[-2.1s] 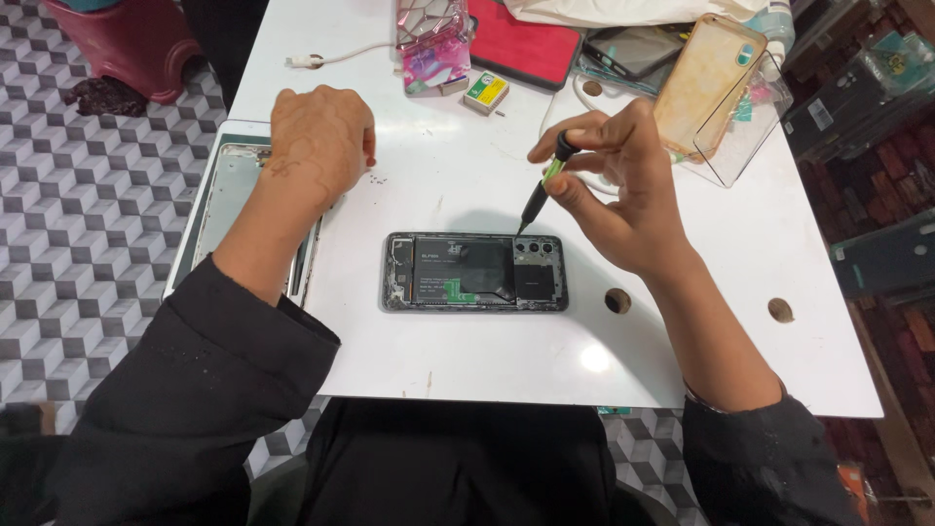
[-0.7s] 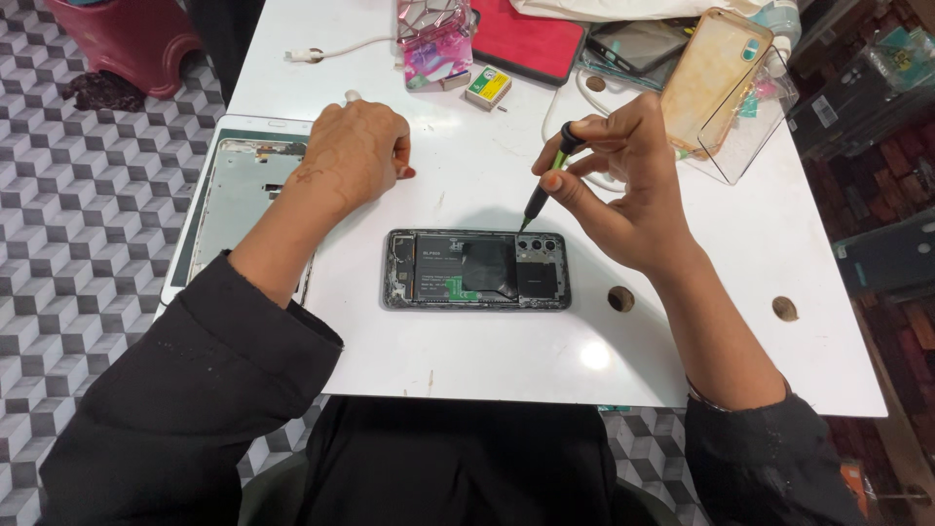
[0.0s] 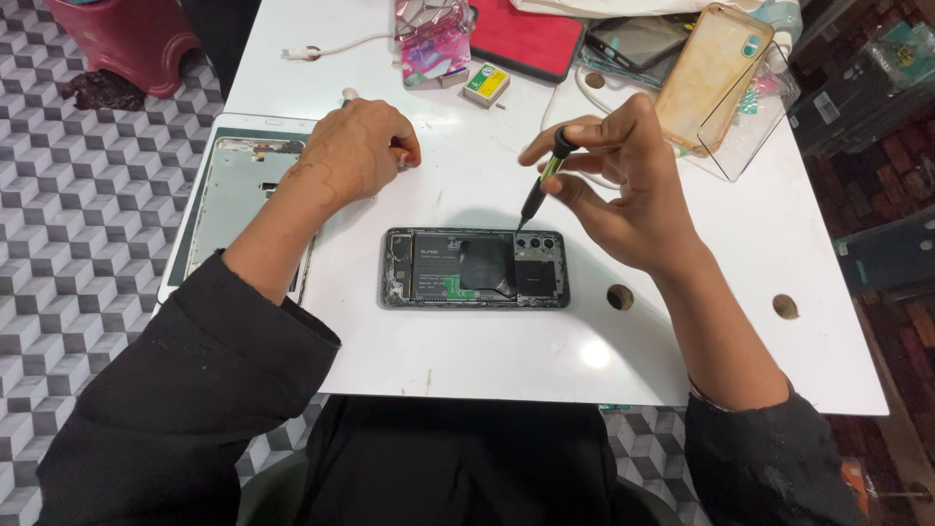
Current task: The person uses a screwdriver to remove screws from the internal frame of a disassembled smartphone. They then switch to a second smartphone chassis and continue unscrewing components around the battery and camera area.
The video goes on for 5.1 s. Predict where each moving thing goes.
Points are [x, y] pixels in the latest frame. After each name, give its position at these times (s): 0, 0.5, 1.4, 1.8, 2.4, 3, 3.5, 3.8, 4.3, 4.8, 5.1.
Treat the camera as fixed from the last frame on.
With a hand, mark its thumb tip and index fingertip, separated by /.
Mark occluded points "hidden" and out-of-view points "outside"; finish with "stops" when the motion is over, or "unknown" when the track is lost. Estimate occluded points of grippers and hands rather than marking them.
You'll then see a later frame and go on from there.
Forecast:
green and black screwdriver: [544, 180] [543, 177] [546, 181] [549, 181] [558, 173] [610, 111] [577, 147] [559, 162] [561, 167] [563, 178] [559, 187]
left hand: [405, 156]/[410, 164] [400, 166]/[393, 164] [395, 166]/[390, 169] [389, 159]/[392, 167] [383, 159]/[383, 164] [399, 171]/[392, 167] [425, 152]/[432, 144] [479, 142]/[475, 149] [518, 166]/[511, 169] [513, 186]/[508, 183] [519, 208]/[506, 201]
right hand: [548, 175]/[600, 150] [552, 179]/[590, 151] [536, 180]/[594, 145] [540, 174]/[599, 137] [548, 156]/[608, 122] [594, 117]/[620, 99] [537, 154]/[560, 122] [521, 164]/[535, 155] [522, 168]/[531, 154] [521, 181]/[519, 162] [524, 193]/[524, 181]

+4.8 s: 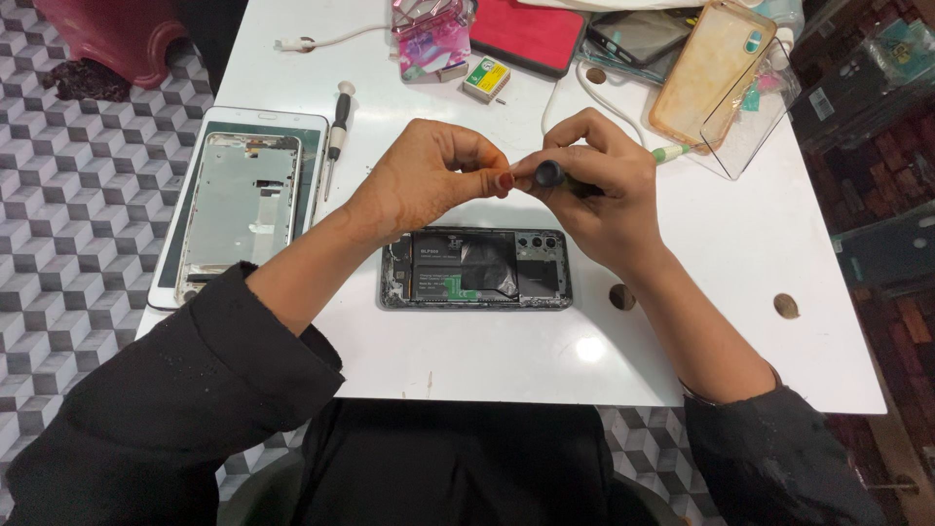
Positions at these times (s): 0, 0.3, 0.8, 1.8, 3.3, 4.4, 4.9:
green and black screwdriver: [562, 178] [558, 188] [573, 176] [594, 133] [564, 203] [551, 197] [551, 195]
left hand: [511, 186]/[506, 182] [516, 208]/[504, 201] [505, 199]/[537, 167] [438, 317]/[507, 200] [454, 311]/[505, 203] [454, 312]/[505, 208] [454, 312]/[505, 210]
right hand: [519, 181]/[517, 162] [522, 193]/[522, 182] [559, 156]/[554, 149] [564, 142]/[591, 116] [531, 247]/[531, 216] [529, 253]/[526, 222] [524, 242]/[532, 221]

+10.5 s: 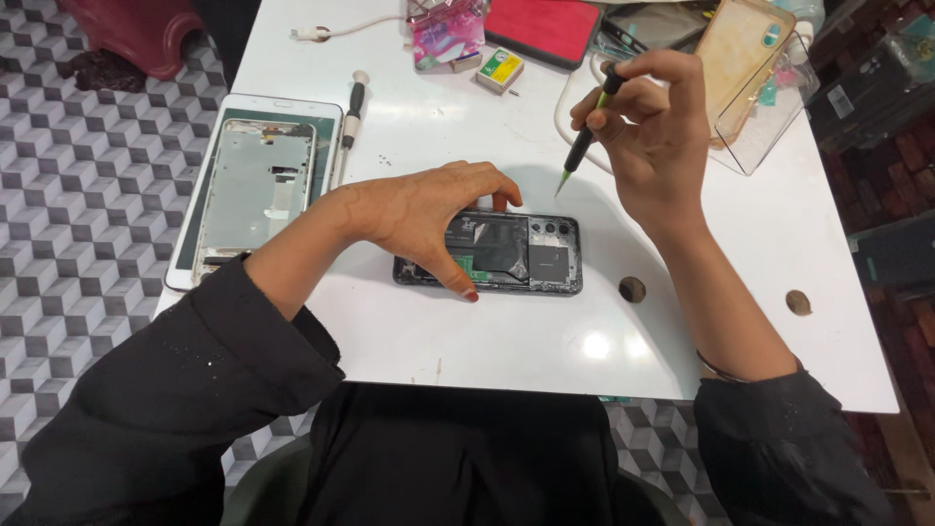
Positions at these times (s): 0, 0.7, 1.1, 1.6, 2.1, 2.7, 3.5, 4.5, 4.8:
green and black screwdriver: [587, 129] [582, 117] [573, 115] [576, 133] [562, 143] [562, 179] [554, 185] [562, 195] [555, 185]
left hand: [464, 301]/[512, 204] [463, 301]/[513, 204] [467, 299]/[514, 203] [467, 300]/[511, 216] [466, 301]/[510, 217] [405, 107]/[401, 108] [376, 148]/[380, 150] [372, 143]/[380, 151] [363, 146]/[379, 149]
right hand: [588, 114]/[629, 80] [562, 147]/[605, 58] [555, 154]/[596, 54] [548, 183]/[606, 74] [541, 197]/[580, 78] [553, 180]/[591, 140] [559, 191]/[599, 164] [539, 223]/[608, 166] [538, 222]/[595, 158]

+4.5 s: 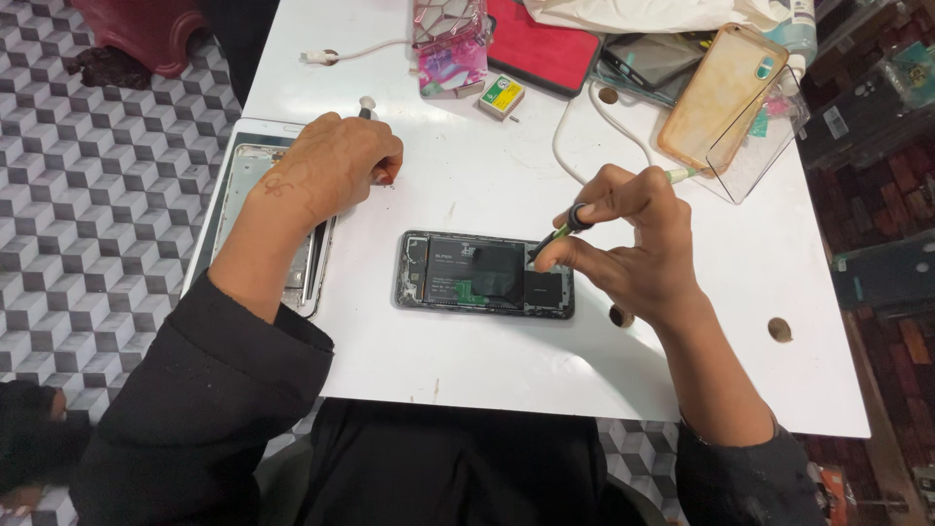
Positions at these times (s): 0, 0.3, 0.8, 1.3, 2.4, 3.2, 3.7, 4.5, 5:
green and black screwdriver: [558, 234] [551, 226] [545, 226] [554, 226] [546, 197] [605, 163] [699, 133] [538, 209] [540, 206]
left hand: [374, 169]/[381, 176] [365, 171]/[381, 175] [379, 173]/[399, 169] [415, 151]/[394, 161] [381, 77]/[395, 79] [324, 65]/[340, 78] [396, 101]/[407, 118] [505, 208]/[492, 242] [507, 218]/[495, 249]
right hand: [535, 259]/[602, 209] [534, 260]/[590, 201] [555, 225]/[580, 209] [534, 245]/[596, 202] [533, 235]/[565, 156] [604, 156]/[657, 103] [722, 113]/[735, 112] [524, 238]/[546, 160] [522, 238]/[550, 154]

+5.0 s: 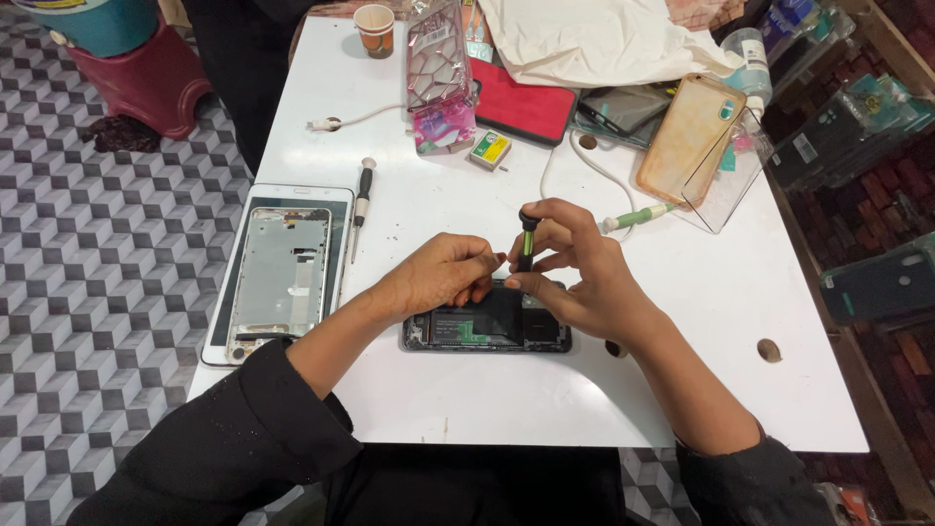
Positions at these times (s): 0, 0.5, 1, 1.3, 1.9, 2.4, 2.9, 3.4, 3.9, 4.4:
green and black screwdriver: [526, 250] [561, 234] [563, 225] [541, 238] [552, 213] [565, 240] [555, 240] [574, 252] [544, 310] [534, 331]
left hand: [498, 259]/[488, 289] [477, 225]/[471, 251] [496, 262]/[482, 273] [503, 327]/[491, 314] [497, 321]/[489, 312] [500, 319]/[489, 311] [499, 316]/[489, 310] [506, 289]/[512, 287] [514, 313]/[500, 299] [512, 341]/[503, 322]
right hand: [512, 279]/[531, 204] [536, 245]/[591, 198] [534, 247]/[601, 187] [528, 257]/[563, 191] [532, 254]/[587, 159] [535, 274]/[597, 201] [534, 273]/[585, 195] [554, 268]/[596, 235] [533, 306]/[527, 290] [532, 310]/[518, 317]

